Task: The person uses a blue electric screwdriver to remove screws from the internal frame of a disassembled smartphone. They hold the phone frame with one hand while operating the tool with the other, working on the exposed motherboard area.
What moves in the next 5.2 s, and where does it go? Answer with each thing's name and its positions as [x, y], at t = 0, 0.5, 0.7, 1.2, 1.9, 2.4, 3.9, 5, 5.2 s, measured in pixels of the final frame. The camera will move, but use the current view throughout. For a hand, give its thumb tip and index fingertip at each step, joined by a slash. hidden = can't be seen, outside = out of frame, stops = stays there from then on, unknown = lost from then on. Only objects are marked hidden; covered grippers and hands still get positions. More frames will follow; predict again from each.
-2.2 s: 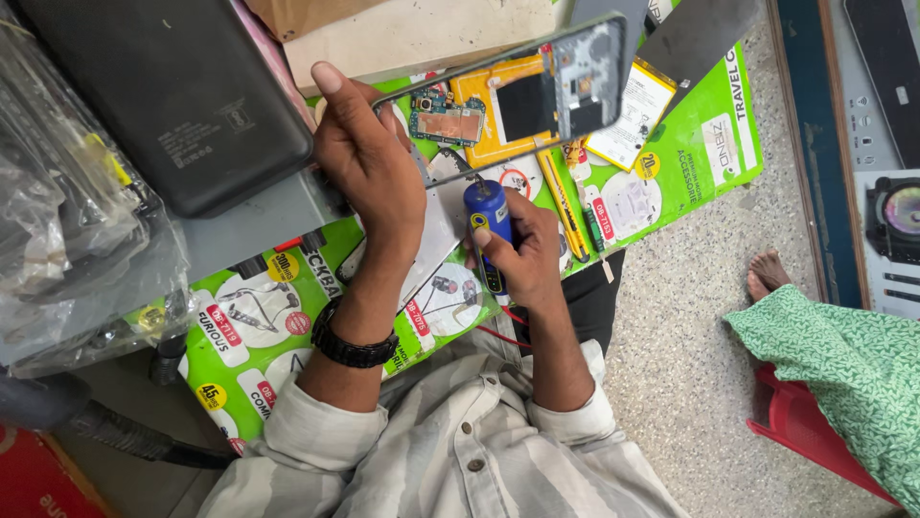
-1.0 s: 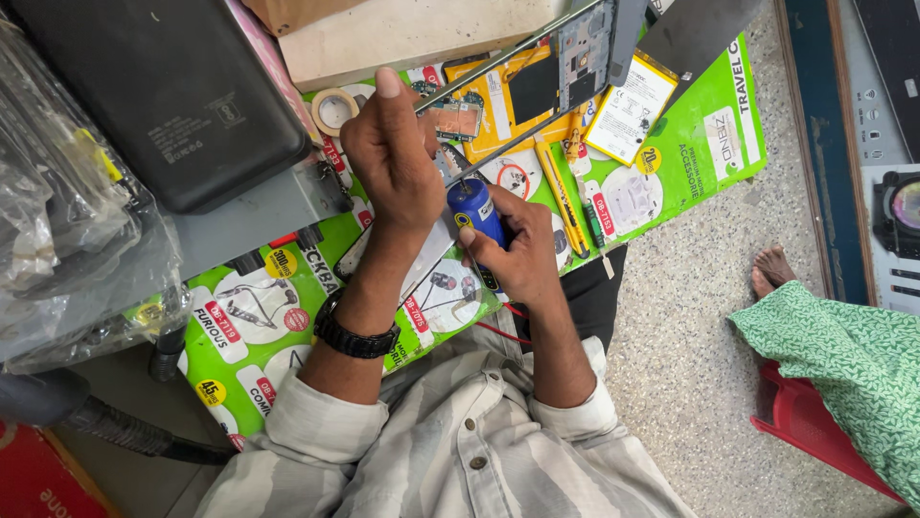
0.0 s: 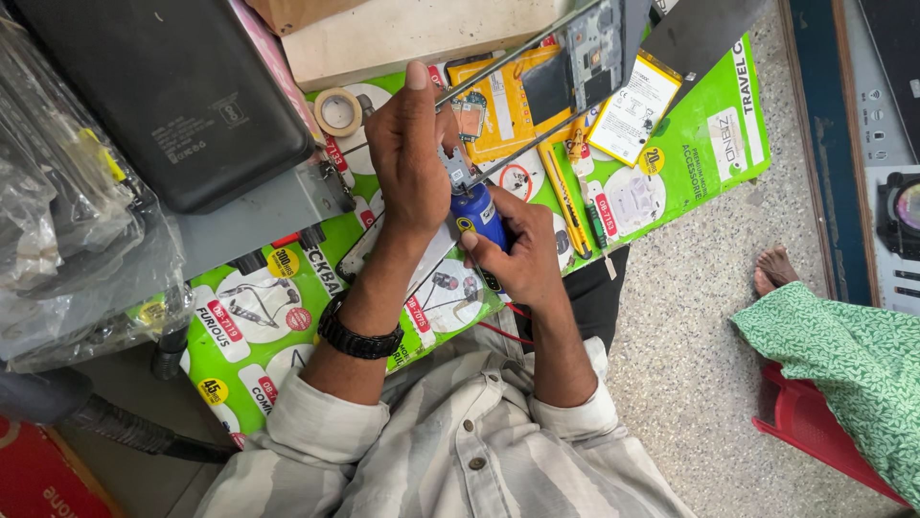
gray smartphone frame: [520, 89] [517, 93] [519, 95] [517, 86] [534, 69] [530, 74] [534, 94] [501, 120] [499, 115]
left hand: [411, 77]/[429, 144] [401, 81]/[424, 144] [392, 80]/[420, 141] [388, 77]/[419, 140] [439, 86]/[455, 124] [444, 79]/[458, 106] [451, 79]/[463, 113] [403, 60]/[401, 147] [402, 75]/[401, 157]
right hand: [467, 238]/[459, 213] [464, 242]/[460, 221] [465, 245]/[462, 224] [468, 248]/[464, 226] [477, 229]/[472, 212] [476, 224]/[473, 214] [480, 228]/[476, 215] [487, 222]/[481, 209] [478, 231]/[475, 215]

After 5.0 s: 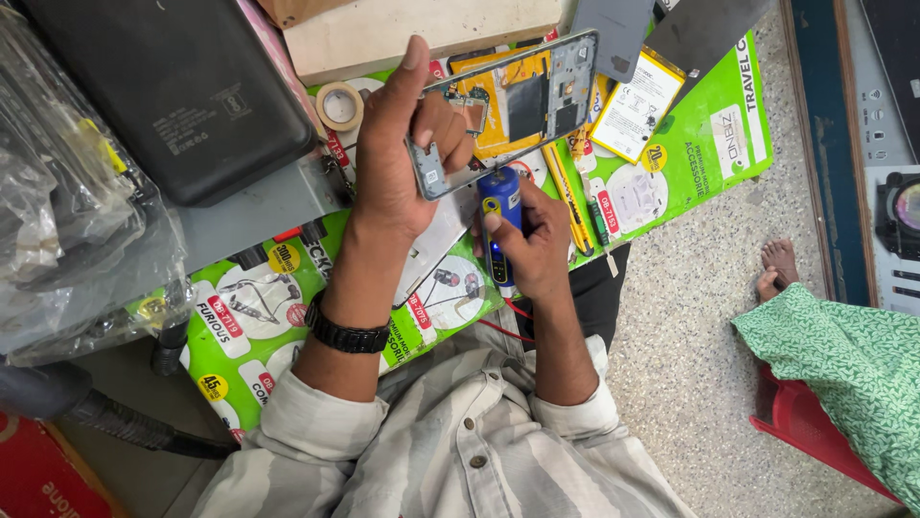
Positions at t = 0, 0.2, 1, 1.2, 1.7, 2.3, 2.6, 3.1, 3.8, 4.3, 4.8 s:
left hand: [405, 52]/[403, 140] [404, 67]/[403, 151] [408, 75]/[403, 156] [407, 82]/[403, 156] [406, 92]/[404, 161] stops
right hand: [488, 217]/[482, 204] [480, 226]/[477, 210] [482, 223]/[479, 207] [482, 224]/[479, 206] [482, 223]/[479, 205] [476, 228]/[475, 203] [478, 224]/[474, 200] [482, 222]/[479, 203] [473, 232]/[472, 204] stops

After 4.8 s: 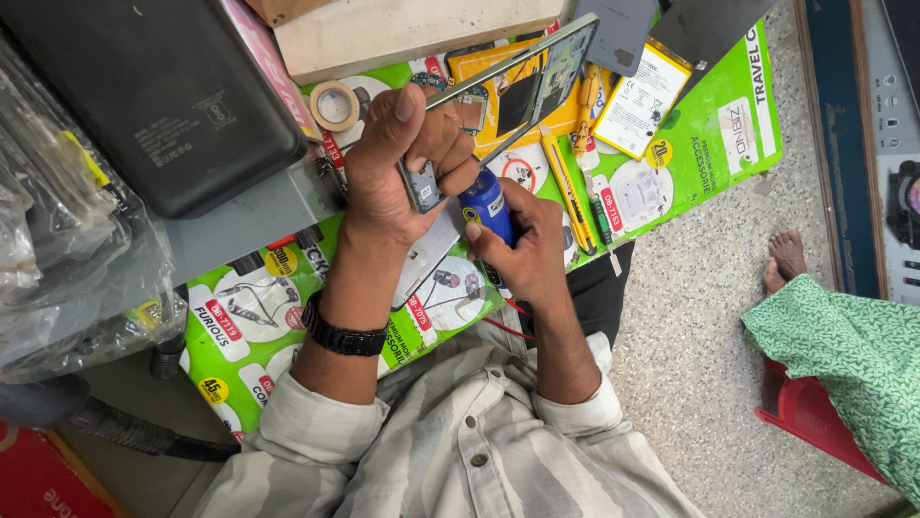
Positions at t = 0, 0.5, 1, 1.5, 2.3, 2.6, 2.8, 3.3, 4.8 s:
gray smartphone frame: [499, 109] [497, 109] [497, 110] [497, 112] [506, 119] [513, 131] [522, 137] [580, 126] [554, 103]
blue electric screwdriver: [489, 226] [490, 226] [491, 226] [493, 225] [509, 234] [573, 215] [580, 211] [598, 208] [505, 221]
left hand: [399, 95]/[401, 164] [400, 93]/[399, 164] [397, 95]/[399, 163] [391, 99]/[399, 164] [377, 67]/[388, 162] [396, 64]/[393, 156] [429, 69]/[414, 153] [529, 156]/[522, 163] [506, 135]/[473, 153]
right hand: [470, 230]/[471, 201] [471, 226]/[471, 201] [474, 225]/[472, 198] [476, 222]/[472, 198] [498, 233]/[489, 213] [573, 199]/[576, 178] [570, 181]/[581, 165] [603, 174]/[615, 170] [492, 210]/[486, 180]

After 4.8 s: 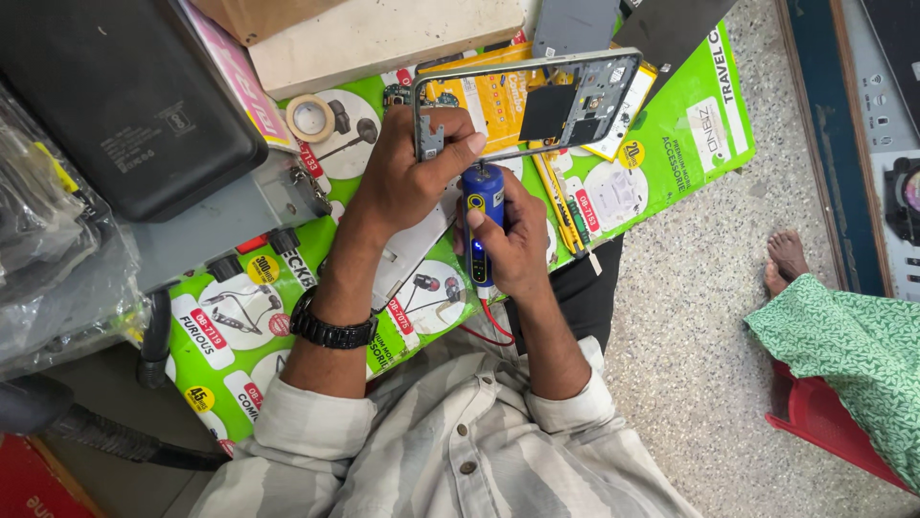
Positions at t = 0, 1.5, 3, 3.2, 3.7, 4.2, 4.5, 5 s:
gray smartphone frame: [523, 107] [514, 107] [508, 100] [506, 100] [509, 106] [510, 109] [497, 107] [495, 106]
blue electric screwdriver: [484, 224] [494, 221] [496, 218] [503, 217] [495, 221] stops
left hand: [477, 140]/[449, 158] [480, 146]/[452, 164] [482, 150]/[460, 164] [478, 150]/[454, 162] [482, 153]/[457, 162] [467, 159]/[453, 163] [458, 160]/[444, 165] [455, 167]/[442, 166]
right hand: [470, 213]/[465, 185] [482, 208]/[475, 181] [488, 203]/[480, 176] [499, 201]/[488, 179] [485, 203]/[480, 183] stops

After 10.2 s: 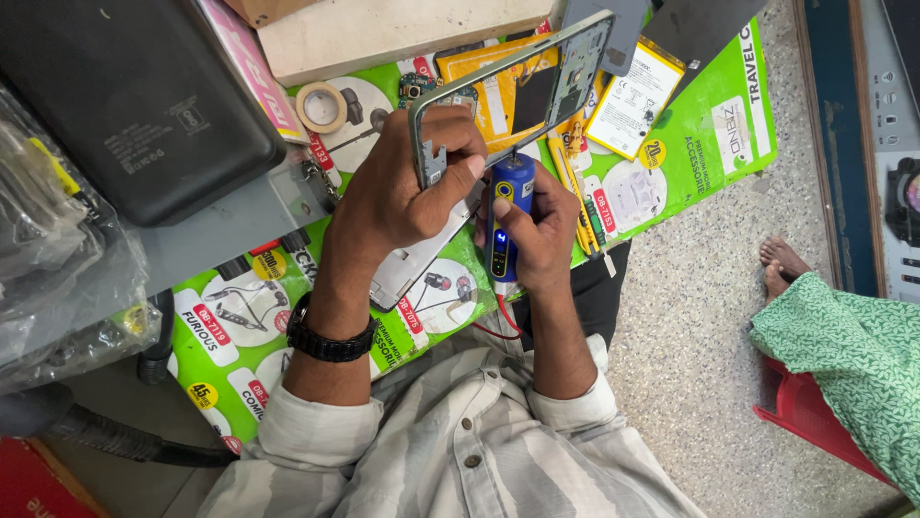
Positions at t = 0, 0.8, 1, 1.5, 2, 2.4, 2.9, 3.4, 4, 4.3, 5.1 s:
gray smartphone frame: [513, 99] [465, 74] [472, 52] [493, 38] [497, 54] [491, 50] stops
blue electric screwdriver: [507, 217] [513, 216] [510, 217] [515, 217] [534, 197] [476, 166] [439, 214] [436, 224] [449, 250] [449, 246] [446, 232]
yellow utility knife: [574, 199] [574, 199] [574, 199] [574, 199] [574, 199] [574, 199] [530, 169] [555, 215] [520, 245] [517, 235] [507, 216]
left hand: [480, 166]/[461, 168] [445, 149]/[447, 164] [465, 106]/[458, 126] [451, 73]/[475, 124] [471, 101]/[459, 184] [490, 128]/[500, 136] [453, 186]/[471, 172] [468, 221]/[471, 202] [496, 284]/[480, 218] [499, 270]/[479, 216] [492, 232]/[463, 204]
right hand: [498, 203]/[490, 177] [510, 199]/[497, 178] [505, 204]/[493, 175] [505, 200]/[495, 174] [580, 164]/[538, 114] [540, 166]/[547, 118] [540, 183]/[563, 168] [547, 219]/[553, 187] [528, 264]/[520, 224] [522, 247]/[517, 220] [506, 230]/[509, 203]

